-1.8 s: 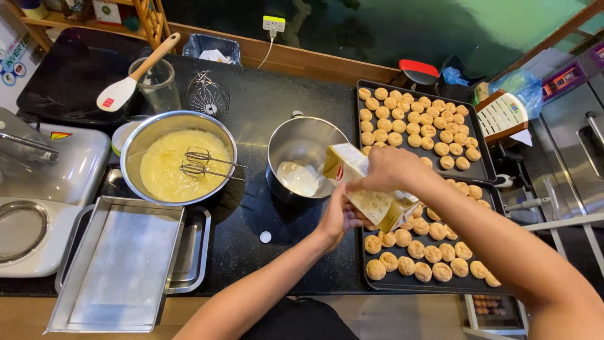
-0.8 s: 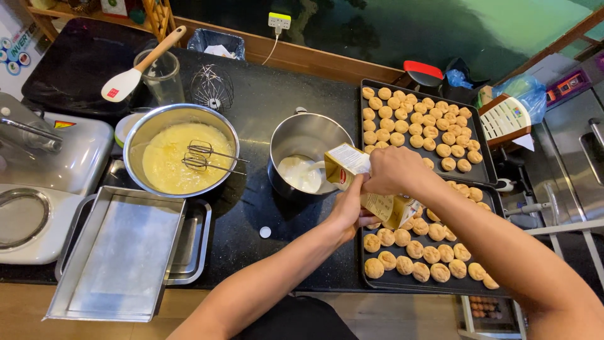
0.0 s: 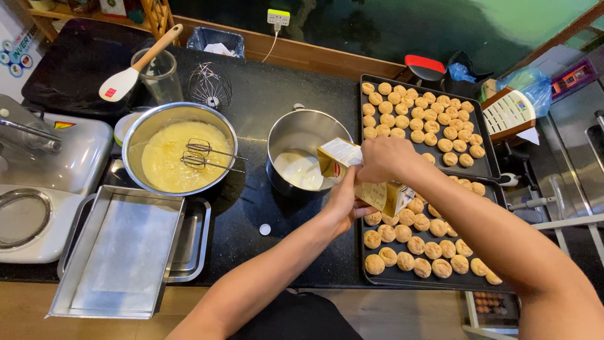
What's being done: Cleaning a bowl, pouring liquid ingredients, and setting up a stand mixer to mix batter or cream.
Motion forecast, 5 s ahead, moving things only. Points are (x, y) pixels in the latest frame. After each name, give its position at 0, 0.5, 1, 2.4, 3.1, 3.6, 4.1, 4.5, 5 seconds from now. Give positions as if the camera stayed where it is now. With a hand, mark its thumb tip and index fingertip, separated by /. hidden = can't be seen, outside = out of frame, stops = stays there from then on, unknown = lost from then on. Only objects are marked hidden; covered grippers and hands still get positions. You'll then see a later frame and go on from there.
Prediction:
gold and white cream carton: (365, 179) (368, 180) (367, 179) (359, 164) (354, 165) (357, 168) (368, 169) (354, 142) (353, 129)
left hand: (355, 166)/(368, 172) (358, 169)/(372, 174) (357, 166)/(373, 173) (338, 159)/(365, 167) (347, 173)/(374, 185) (350, 175)/(357, 202) (359, 186)/(343, 136) (349, 166)/(335, 132) (352, 146)/(337, 110)
right hand: (359, 177)/(377, 164) (362, 180)/(379, 165) (362, 175)/(377, 162) (349, 166)/(368, 148) (339, 169)/(359, 153) (342, 171)/(361, 157) (348, 172)/(362, 153) (362, 126)/(359, 131) (358, 130)/(364, 117)

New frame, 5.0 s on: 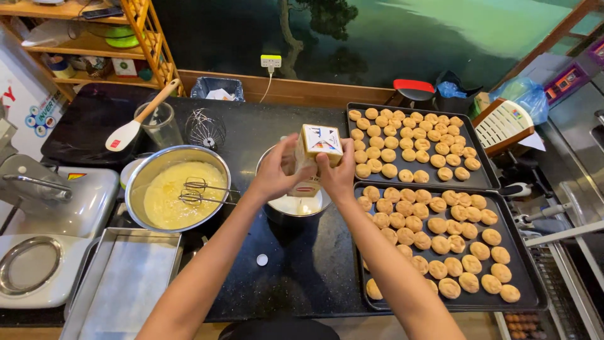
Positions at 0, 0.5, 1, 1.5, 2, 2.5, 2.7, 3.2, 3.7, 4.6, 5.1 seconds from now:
gold and white cream carton: (316, 156) (316, 148) (322, 150) (327, 146) (325, 141) (315, 148) (315, 158) (313, 158) (314, 168) (318, 159) (321, 159)
left hand: (315, 173)/(299, 140) (319, 147)/(311, 140) (318, 156)/(309, 150) (312, 154)/(299, 156) (314, 150)/(299, 155) (320, 156)/(304, 143) (320, 160)/(304, 149) (313, 153)/(301, 131) (306, 138)/(298, 157) (312, 126)/(306, 157) (324, 147)/(314, 165)
right hand: (319, 157)/(328, 144) (326, 148)/(323, 145) (331, 152)/(324, 142) (344, 163)/(340, 146) (340, 152)/(319, 154) (329, 160)/(315, 148) (357, 147)/(328, 129) (339, 144)/(330, 131) (326, 136)/(331, 160) (344, 131)/(331, 157) (355, 127)/(341, 156)

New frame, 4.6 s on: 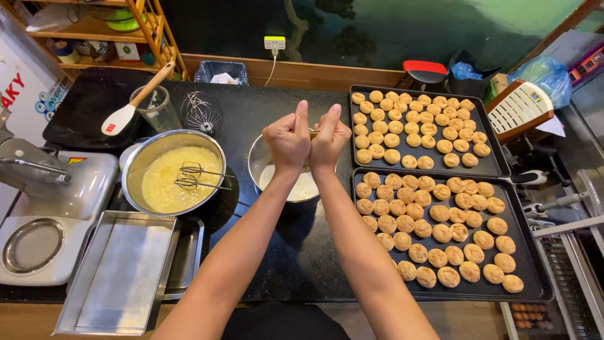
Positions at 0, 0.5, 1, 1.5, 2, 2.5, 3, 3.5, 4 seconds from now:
gold and white cream carton: (311, 138) (312, 137) (313, 146) (325, 135) (330, 129) (334, 136) (322, 129) (303, 126) (299, 123)
left hand: (303, 103)/(298, 136) (313, 124)/(305, 143) (324, 134)/(317, 148) (321, 143)/(311, 147) (328, 139)/(316, 148) (312, 164)/(305, 146) (301, 156)/(304, 146) (307, 145)/(289, 140) (292, 130)/(289, 144)
right hand: (338, 108)/(325, 136) (348, 103)/(334, 134) (333, 123)/(327, 144) (362, 127)/(336, 131) (351, 131)/(328, 127) (373, 127)/(339, 127) (353, 119)/(313, 117) (316, 115)/(306, 142) (304, 116)/(301, 136)

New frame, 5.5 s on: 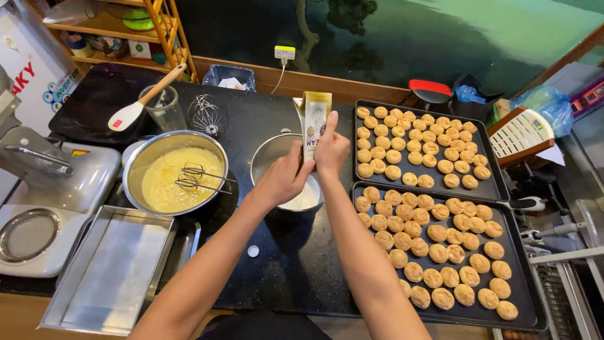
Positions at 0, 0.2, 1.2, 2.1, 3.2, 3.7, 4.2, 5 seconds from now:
gold and white cream carton: (314, 126) (309, 128) (294, 129) (289, 135) (289, 157) (303, 154) (345, 158) (286, 128)
small white screw cap: (253, 251) (253, 251) hidden hidden (249, 250) (258, 232) (284, 166) (250, 194)
left hand: (311, 162)/(304, 149) (304, 159)/(297, 141) (296, 163)/(292, 150) (293, 172)/(286, 160) (257, 264)/(244, 244) (266, 238)/(263, 227) (287, 175)/(288, 151) (256, 201)/(245, 186)
right hand: (332, 114)/(315, 138) (324, 115)/(309, 139) (295, 123)/(299, 142) (290, 133)/(298, 152) (273, 173)/(299, 150) (283, 169)/(312, 148) (344, 156)/(338, 149) (277, 141)/(296, 126)

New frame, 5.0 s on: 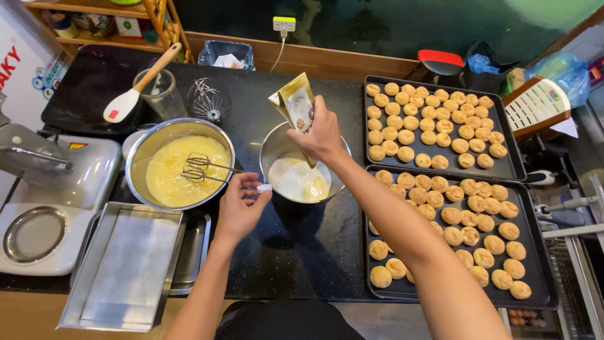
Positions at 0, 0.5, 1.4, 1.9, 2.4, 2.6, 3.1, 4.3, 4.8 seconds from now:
gold and white cream carton: (298, 113) (296, 98) (302, 140) (301, 145) (301, 142) (302, 138) (304, 135) (307, 144) (305, 145)
small white screw cap: (264, 188) (264, 193) (263, 175) (261, 176) (262, 168) (260, 168) (261, 169) (267, 167) (271, 169)
left hand: (269, 192)/(256, 177) (267, 197)/(255, 181) (269, 180)/(256, 165) (268, 179)/(255, 166) (269, 175)/(261, 164) (265, 174)/(259, 163) (265, 174)/(260, 165) (272, 173)/(264, 164) (276, 175)/(269, 167)
right hand: (289, 129)/(309, 111) (287, 120)/(305, 91) (291, 155)/(307, 132) (293, 164)/(311, 131) (296, 163)/(308, 132) (291, 154)/(307, 131) (290, 151)/(310, 129) (293, 151)/(311, 137) (289, 160)/(307, 138)

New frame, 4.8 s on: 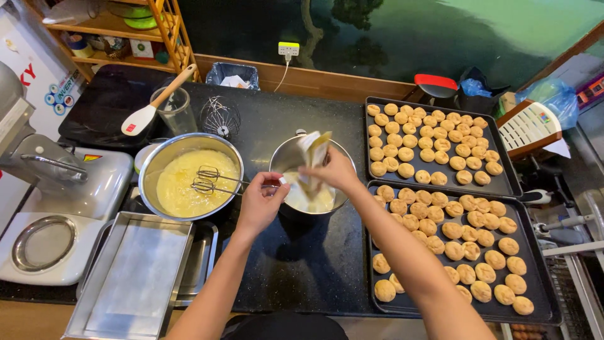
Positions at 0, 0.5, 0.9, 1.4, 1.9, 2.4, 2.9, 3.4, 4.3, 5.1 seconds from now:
gold and white cream carton: (314, 159) (317, 157) (350, 152) (357, 163) (353, 80) (187, 54) hidden hidden hidden hidden
small white screw cap: (283, 180) (286, 178) (305, 169) (315, 177) hidden hidden hidden hidden hidden hidden
stacked metal baking pan and tray: (138, 275) (138, 275) (138, 275) (138, 275) (138, 275) (138, 275) (138, 275) (138, 275) (134, 288) (243, 82)
left hand: (288, 186)/(281, 179) (289, 183)/(281, 175) (306, 173)/(304, 168) (314, 182)/(315, 175) (212, 208)/(185, 160) (152, 254)/(158, 247) (247, 232)/(243, 225) (104, 300)/(93, 301) (93, 277)/(77, 280) (197, 64)/(191, 93)
right hand: (301, 172)/(316, 152) (304, 171)/(324, 148) (355, 148)/(345, 140) (354, 167)/(352, 147) (348, 94)/(362, 55) (290, 51)/(307, 48) (362, 173)/(361, 177) (242, 295)/(239, 286) (153, 278)/(198, 275) (281, 67)/(312, 87)

